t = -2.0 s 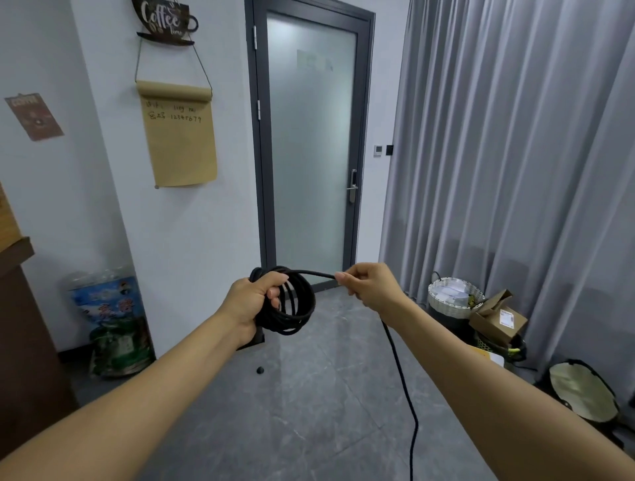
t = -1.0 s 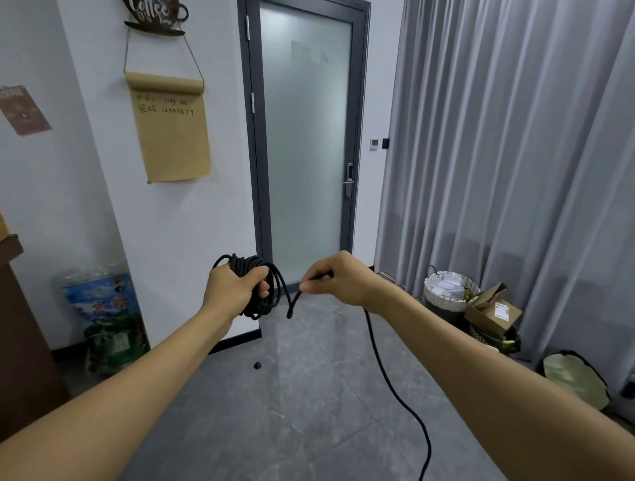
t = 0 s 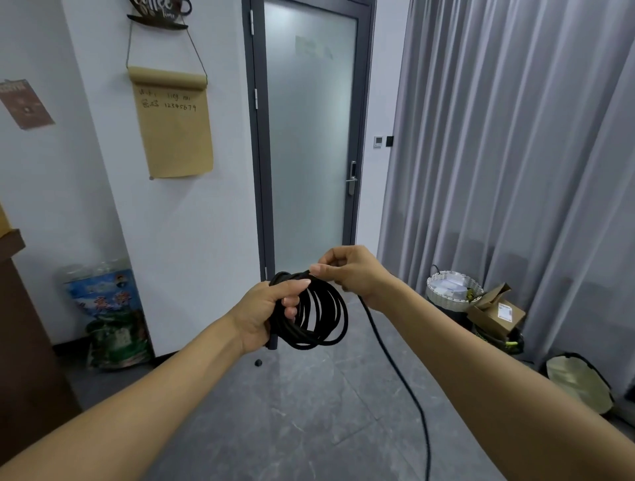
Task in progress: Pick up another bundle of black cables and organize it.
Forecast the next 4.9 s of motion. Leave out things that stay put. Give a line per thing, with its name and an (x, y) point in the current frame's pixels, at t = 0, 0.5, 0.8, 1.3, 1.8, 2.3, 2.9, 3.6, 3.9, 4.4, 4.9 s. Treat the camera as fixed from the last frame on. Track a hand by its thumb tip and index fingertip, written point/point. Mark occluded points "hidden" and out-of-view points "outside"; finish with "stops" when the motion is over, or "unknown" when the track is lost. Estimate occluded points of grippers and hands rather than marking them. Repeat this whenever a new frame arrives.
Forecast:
black cable bundle: (311, 311) (241, 296) (237, 266) (306, 309) (330, 327) (329, 352) (326, 323) (321, 299) (310, 301) (309, 296) (316, 309)
left hand: (312, 283)/(303, 294) (242, 272)/(234, 279) (257, 258)/(257, 277) (309, 276)/(312, 300) (321, 272)/(316, 304) (331, 338)/(313, 327) (338, 320)/(323, 318) (312, 252)/(310, 291) (298, 257)/(302, 285) (297, 255)/(299, 286) (317, 268)/(299, 293)
right hand: (309, 268)/(320, 272) (364, 284)/(364, 289) (327, 296)/(323, 304) (306, 288)/(307, 297) (326, 314)/(325, 281) (331, 327)/(326, 328) (343, 306)/(345, 317) (330, 289)/(332, 297) (336, 253)/(334, 262) (329, 256)/(312, 279) (315, 309)/(316, 303)

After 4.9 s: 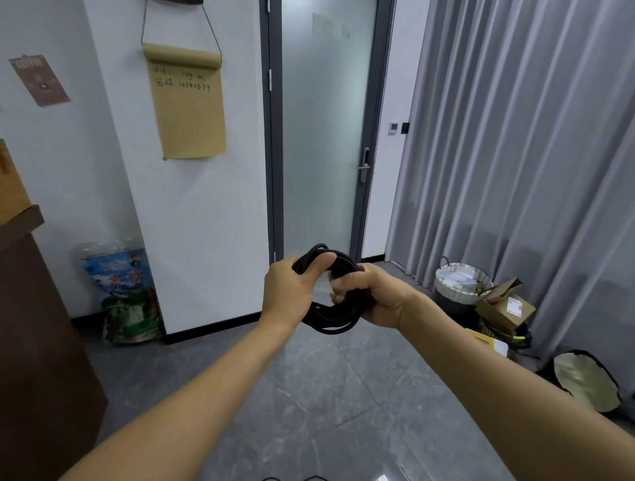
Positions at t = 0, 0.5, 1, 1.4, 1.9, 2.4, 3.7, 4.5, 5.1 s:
black cable bundle: (330, 292) (341, 284) (325, 264) (312, 259) (327, 254) (325, 257) (343, 277) (326, 259) (321, 263)
left hand: (333, 251)/(313, 275) (364, 261)/(327, 262) (336, 236)/(303, 249) (317, 227)/(293, 250) (306, 221)/(317, 243) (311, 232)/(316, 248) (339, 260)/(336, 272) (320, 251)/(309, 256) (313, 245)/(304, 249)
right hand: (330, 291)/(331, 286) (352, 291)/(364, 293) (347, 258)/(345, 265) (369, 257)/(375, 278) (363, 247)/(360, 266) (349, 242)/(334, 262) (351, 270)/(349, 271) (330, 277)/(331, 278) (360, 266)/(362, 276)

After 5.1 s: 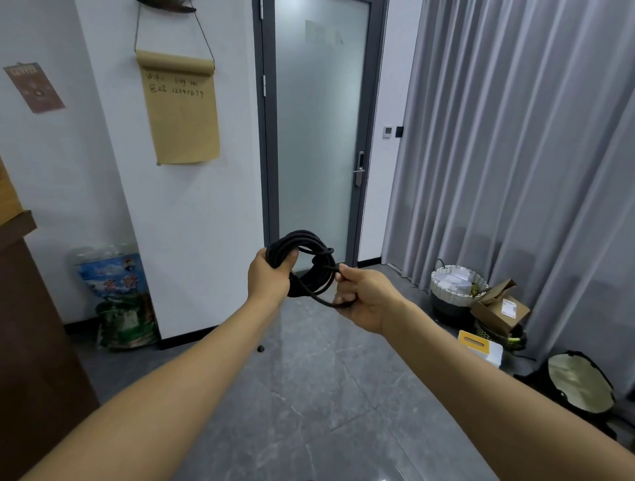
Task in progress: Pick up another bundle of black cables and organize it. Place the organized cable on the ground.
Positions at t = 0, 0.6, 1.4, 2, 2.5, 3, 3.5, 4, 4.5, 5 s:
black cable bundle: (302, 265) (308, 267) (329, 265) (344, 275) (347, 279) (349, 293) (277, 401) outside outside outside
left hand: (294, 247)/(286, 251) (302, 263)/(303, 272) (320, 256)/(324, 268) (339, 267)/(345, 272) (347, 265)/(345, 278) (344, 273)/(341, 290) (230, 407)/(235, 419) outside outside outside
right hand: (340, 268)/(339, 277) (345, 257)/(354, 281) (341, 260)/(333, 270) (358, 266)/(350, 274) (364, 269)/(352, 278) (364, 285)/(358, 293) (290, 389)/(289, 399) outside outside outside

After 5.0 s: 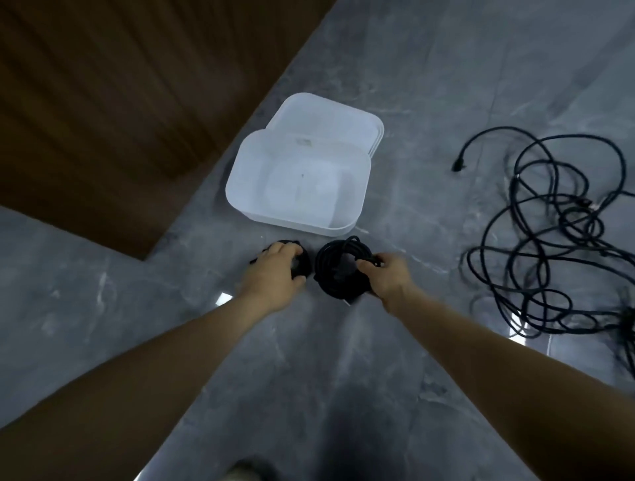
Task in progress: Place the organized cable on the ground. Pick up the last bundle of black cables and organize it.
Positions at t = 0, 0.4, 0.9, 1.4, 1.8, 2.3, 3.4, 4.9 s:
long black cable with plug: (554, 243) (554, 243) (554, 243) (573, 268) (586, 293) (569, 293) hidden hidden
left hand: (305, 274)/(300, 247) (332, 274)/(333, 244) (510, 281)/(506, 250) (507, 288)/(503, 261) (536, 298)/(534, 277) (579, 278)/(561, 271) unknown
right hand: (357, 261)/(360, 268) (373, 251)/(380, 249) (577, 283)/(581, 274) (552, 309)/(552, 297) (595, 373)/(571, 366) (609, 366)/(592, 339) unknown

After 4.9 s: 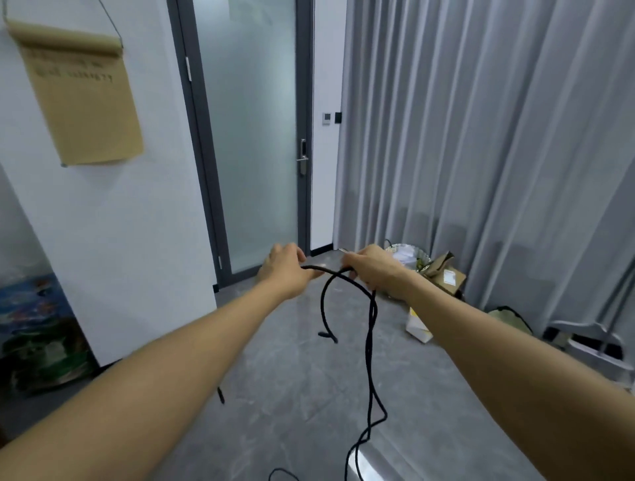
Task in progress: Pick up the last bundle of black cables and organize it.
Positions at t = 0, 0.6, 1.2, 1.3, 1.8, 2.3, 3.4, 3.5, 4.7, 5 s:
long black cable with plug: (365, 317) (365, 309) (356, 297) (351, 297) (318, 321) (320, 319) (331, 315) (328, 315) (378, 266) (399, 265)
left hand: (326, 267)/(301, 258) (334, 242)/(344, 274) (289, 255)/(291, 268) (286, 257)/(286, 266) (282, 242)/(276, 266) (296, 227)/(291, 249) (310, 218)/(309, 243) (304, 208)/(305, 232) (285, 211)/(287, 233) (260, 198)/(271, 218)
right hand: (344, 259)/(344, 277) (353, 242)/(348, 259) (330, 234)/(324, 248) (330, 231)/(324, 247) (350, 246)/(355, 257) (308, 278)/(315, 285) (335, 300)/(320, 295) (329, 299)/(312, 299) (386, 208)/(380, 219) (379, 216)/(373, 229)

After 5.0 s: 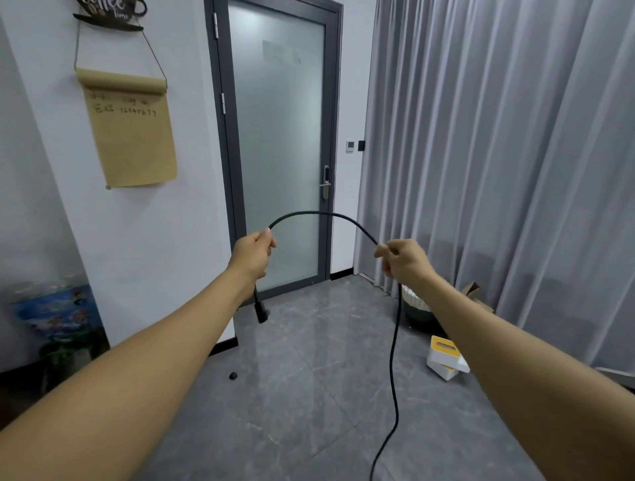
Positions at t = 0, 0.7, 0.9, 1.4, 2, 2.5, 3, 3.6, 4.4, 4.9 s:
long black cable with plug: (399, 298) (340, 281) (336, 284) (330, 276) (339, 291) (323, 266) (300, 265) (320, 286) (263, 268) (252, 259)
left hand: (265, 227)/(274, 246) (312, 235)/(318, 261) (310, 222)/(317, 265) (295, 228)/(315, 245) (306, 243)/(321, 258) (269, 237)/(272, 254) (225, 233)/(240, 252) (295, 240)/(307, 262) (226, 247)/(223, 259) (206, 239)/(216, 248)
right hand: (381, 248)/(375, 260) (315, 245)/(317, 252) (317, 245)/(326, 269) (342, 223)/(338, 251) (341, 237)/(342, 265) (340, 274)/(337, 282) (345, 285)/(350, 292) (296, 248)/(315, 253) (350, 265)/(346, 267) (337, 263)/(330, 266)

